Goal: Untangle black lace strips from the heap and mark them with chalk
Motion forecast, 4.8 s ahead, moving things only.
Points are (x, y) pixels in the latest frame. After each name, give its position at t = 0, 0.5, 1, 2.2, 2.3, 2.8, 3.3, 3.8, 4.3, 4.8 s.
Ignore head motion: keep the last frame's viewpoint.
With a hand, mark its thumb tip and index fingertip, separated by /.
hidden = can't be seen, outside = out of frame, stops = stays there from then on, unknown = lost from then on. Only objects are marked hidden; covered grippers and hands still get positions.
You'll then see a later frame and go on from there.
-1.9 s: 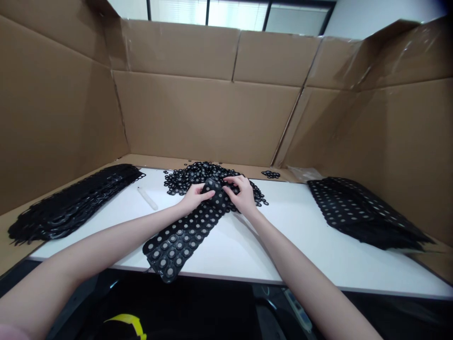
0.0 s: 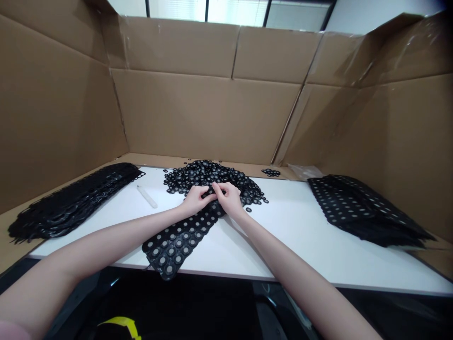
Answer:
left hand: (218, 194)/(204, 201) (218, 194)/(208, 202) (216, 194)/(207, 200) (217, 194)/(208, 200) (217, 193)/(208, 200) (215, 192)/(209, 198) (215, 190)/(216, 190) (215, 190)/(217, 189) (216, 194)/(214, 192) (215, 194)/(205, 197)
right hand: (214, 183)/(215, 197) (216, 182)/(212, 191) (217, 186)/(211, 191) (223, 180)/(220, 186) (223, 180)/(220, 186) (221, 176)/(218, 182) (228, 172)/(224, 173) (226, 172)/(218, 178) (222, 182)/(218, 178) (212, 190)/(210, 192)

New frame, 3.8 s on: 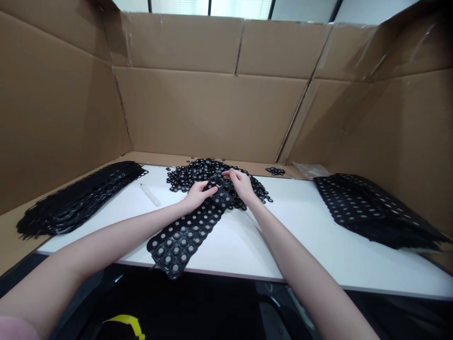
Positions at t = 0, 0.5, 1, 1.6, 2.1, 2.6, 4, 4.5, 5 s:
left hand: (219, 189)/(220, 187) (220, 192)/(218, 190) (219, 193)/(208, 195) (219, 192)/(205, 196) (219, 191)/(205, 196) (220, 196)/(210, 196) (221, 200)/(219, 193) (222, 197)/(221, 195) (221, 195)/(220, 192)
right hand: (230, 170)/(222, 176) (226, 180)/(222, 176) (215, 188)/(214, 190) (214, 184)/(220, 194) (215, 182)/(219, 194) (218, 181)/(215, 188) (222, 184)/(222, 184) (217, 187)/(216, 191) (219, 182)/(219, 191)

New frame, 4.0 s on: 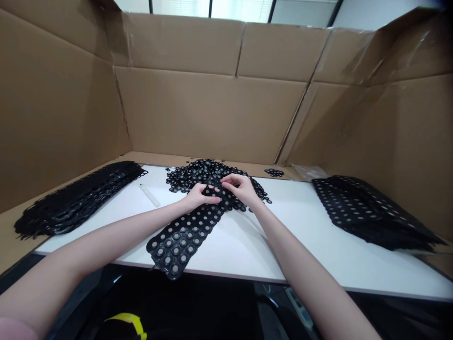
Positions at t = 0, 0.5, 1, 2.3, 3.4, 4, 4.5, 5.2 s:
black perforated lace strip: (189, 230) (188, 232) (188, 232) (187, 232) (188, 232) (186, 232) (187, 231) (197, 224)
right hand: (222, 184)/(222, 184) (217, 188)/(216, 191) (219, 182)/(219, 191) (218, 185)/(231, 195) (217, 183)/(224, 193) (228, 175)/(224, 180) (232, 172)/(228, 172) (228, 176)/(231, 170)

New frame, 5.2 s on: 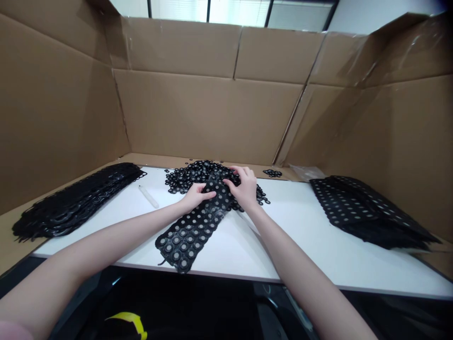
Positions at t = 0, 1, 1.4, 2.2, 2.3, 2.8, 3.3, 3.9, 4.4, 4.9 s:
right hand: (225, 177)/(228, 171) (215, 182)/(216, 192) (243, 169)/(236, 175) (216, 190)/(216, 187) (215, 191)/(213, 190) (218, 188)/(228, 193) (218, 189)/(229, 193) (216, 187)/(225, 194) (216, 183)/(223, 191) (239, 171)/(238, 176)

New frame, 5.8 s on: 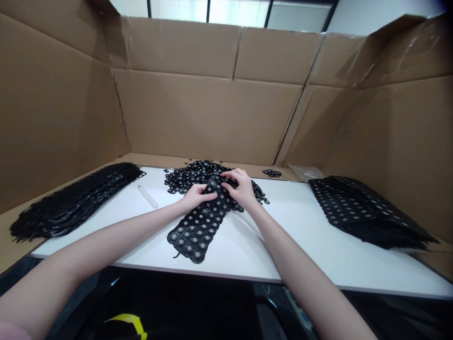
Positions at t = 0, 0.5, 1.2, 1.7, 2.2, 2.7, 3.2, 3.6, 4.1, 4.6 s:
left hand: (217, 195)/(217, 195) (219, 197)/(215, 200) (219, 196)/(206, 202) (219, 198)/(209, 203) (218, 196)/(213, 199) (215, 191)/(211, 194) (217, 200)/(216, 197) stops
right hand: (222, 182)/(220, 178) (212, 186)/(211, 186) (215, 185)/(214, 192) (221, 180)/(219, 186) (240, 176)/(233, 178) (233, 174)/(227, 174) (213, 189)/(210, 190) (212, 187)/(214, 196) (215, 187)/(216, 194) (216, 184)/(223, 195)

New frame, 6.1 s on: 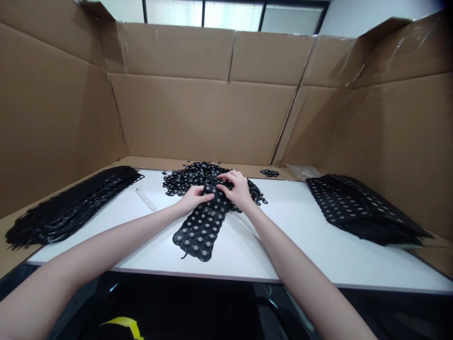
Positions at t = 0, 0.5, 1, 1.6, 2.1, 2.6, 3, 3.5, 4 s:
black perforated lace strip: (203, 221) (201, 226) (202, 226) (201, 227) (199, 232) (201, 229) stops
left hand: (215, 196)/(214, 196) (216, 198)/(203, 203) (217, 197)/(214, 201) (215, 198)/(215, 196) (218, 208)/(209, 201) (216, 197)/(212, 197) stops
right hand: (217, 183)/(217, 179) (211, 189)/(210, 195) (221, 181)/(215, 185) (235, 185)/(226, 186) (235, 186)/(237, 189) (212, 190)/(213, 190) (211, 189)/(211, 194) (214, 183)/(217, 195) (215, 187)/(214, 195)

